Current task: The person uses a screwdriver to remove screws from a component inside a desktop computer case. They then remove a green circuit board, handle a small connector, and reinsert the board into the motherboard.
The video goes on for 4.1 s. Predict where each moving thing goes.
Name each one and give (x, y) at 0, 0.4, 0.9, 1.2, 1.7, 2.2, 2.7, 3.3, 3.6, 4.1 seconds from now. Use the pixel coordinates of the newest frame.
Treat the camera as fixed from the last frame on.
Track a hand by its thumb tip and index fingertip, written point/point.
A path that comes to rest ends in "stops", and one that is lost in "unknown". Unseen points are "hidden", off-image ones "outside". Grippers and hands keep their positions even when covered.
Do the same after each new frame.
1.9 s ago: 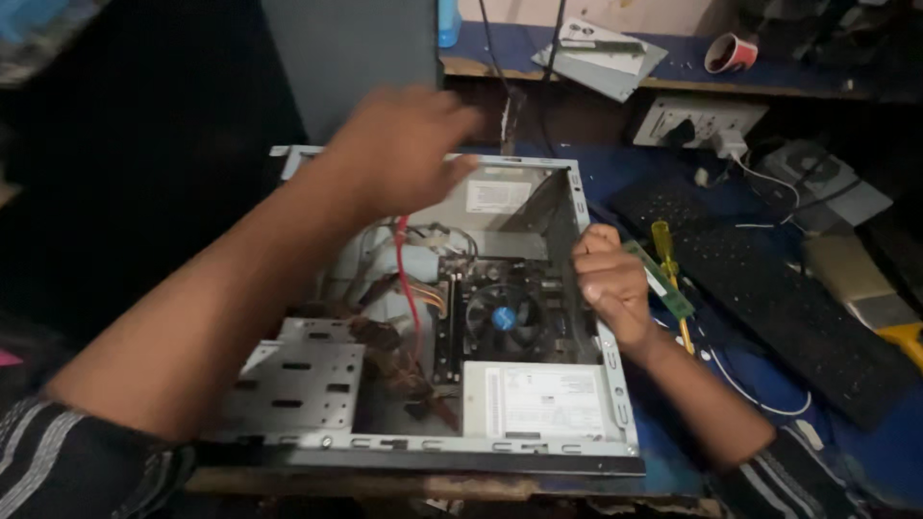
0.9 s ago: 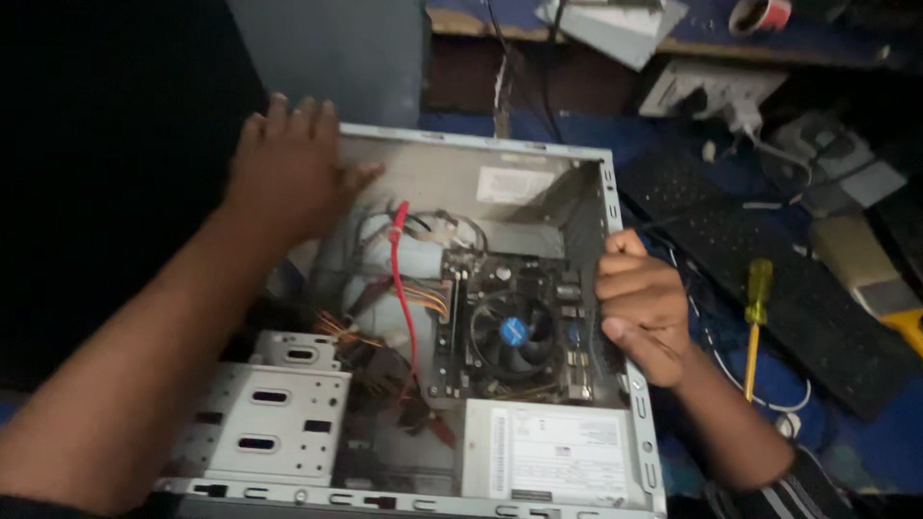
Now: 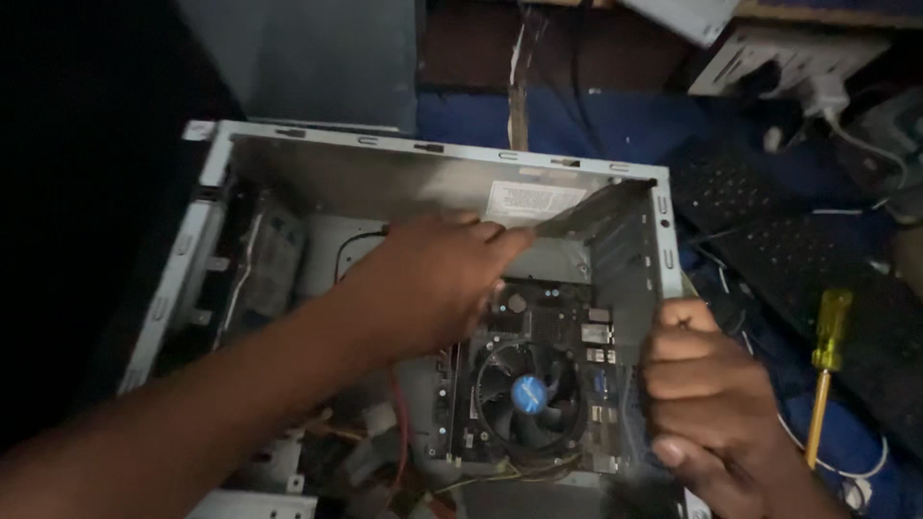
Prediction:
green RAM stick: (699, 299) (699, 299) (699, 299) (699, 299) (699, 299) (681, 303) (622, 271) (533, 265) (527, 253) (501, 258)
left hand: (491, 296)/(531, 235) (477, 359)/(546, 275) (477, 310)/(538, 236) (457, 287)/(482, 252) (453, 299)/(477, 263) (457, 303)/(475, 268) (457, 297)/(474, 255) (448, 305)/(469, 252) (451, 308)/(465, 257) (448, 299)/(445, 257)
right hand: (652, 442)/(679, 442) (645, 438)/(670, 438) (664, 447)/(684, 444) (681, 435)/(673, 440) (781, 317)/(832, 322) (693, 348)/(728, 338) (701, 278)/(667, 241) (534, 272)/(512, 241) (533, 279)/(512, 251) (516, 278)/(488, 236)

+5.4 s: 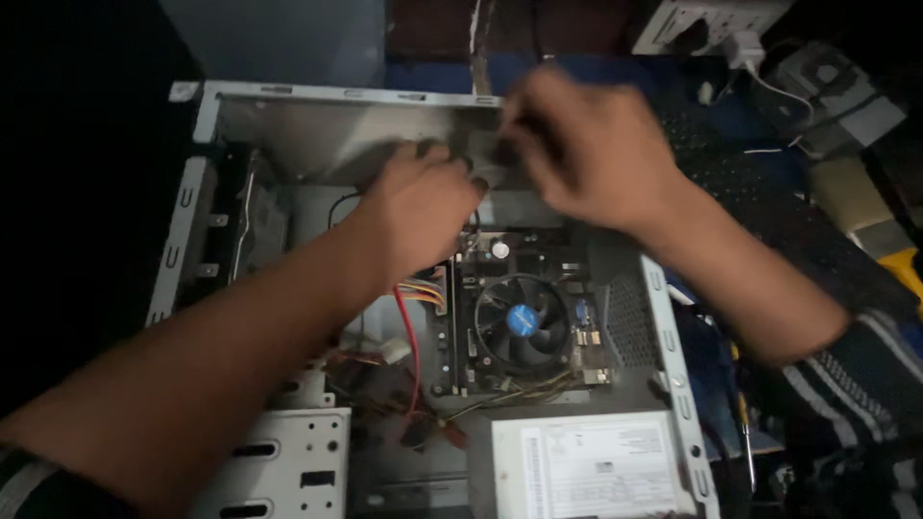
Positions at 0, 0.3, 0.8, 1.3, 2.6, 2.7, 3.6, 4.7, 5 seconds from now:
green RAM stick: (505, 150) (744, 156) (714, 177) (683, 187) (654, 190) (651, 191) (653, 195) (649, 196) (661, 190)
left hand: (446, 235)/(464, 207) (494, 246)/(511, 237) (497, 229)/(508, 232) (500, 235)/(492, 232) (506, 236)/(495, 231) (508, 239)/(498, 230) (490, 241)/(498, 238) (496, 241)/(507, 238) (503, 224)/(516, 209)
right hand: (526, 142)/(532, 120) (803, 167)/(843, 172) (759, 192)/(781, 196) (725, 195)/(750, 194) (697, 204)/(719, 198) (693, 206)/(715, 201) (690, 206)/(715, 203) (685, 208)/(707, 203) (701, 201)/(730, 196)

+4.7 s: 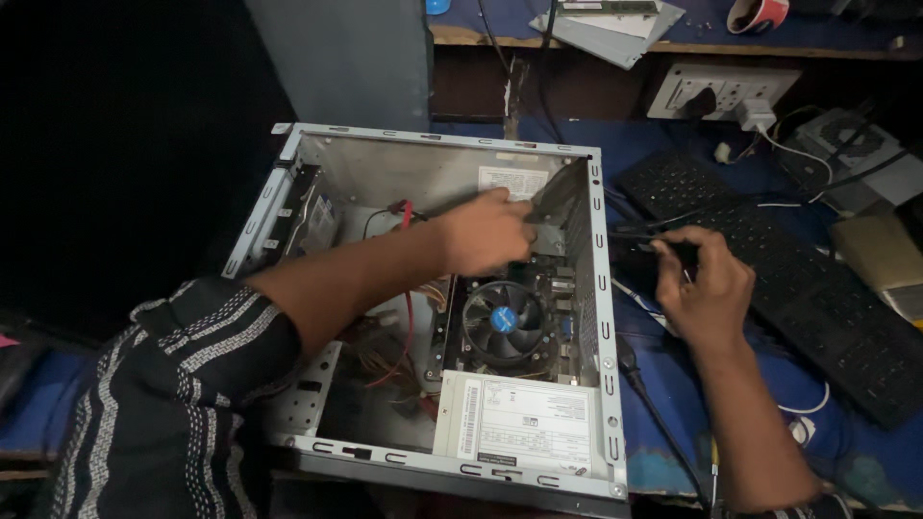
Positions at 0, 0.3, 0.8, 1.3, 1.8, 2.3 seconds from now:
green RAM stick: (646, 238) (656, 233) (518, 238) (505, 236) stops
left hand: (496, 262)/(508, 262) (504, 249)/(517, 238) (491, 247)/(508, 231) (482, 243)/(509, 227) (485, 246)/(502, 231) (490, 262)/(503, 230)
right hand: (662, 242)/(678, 237) (678, 237)/(700, 232) (555, 243)/(551, 224) (543, 240)/(521, 209) stops

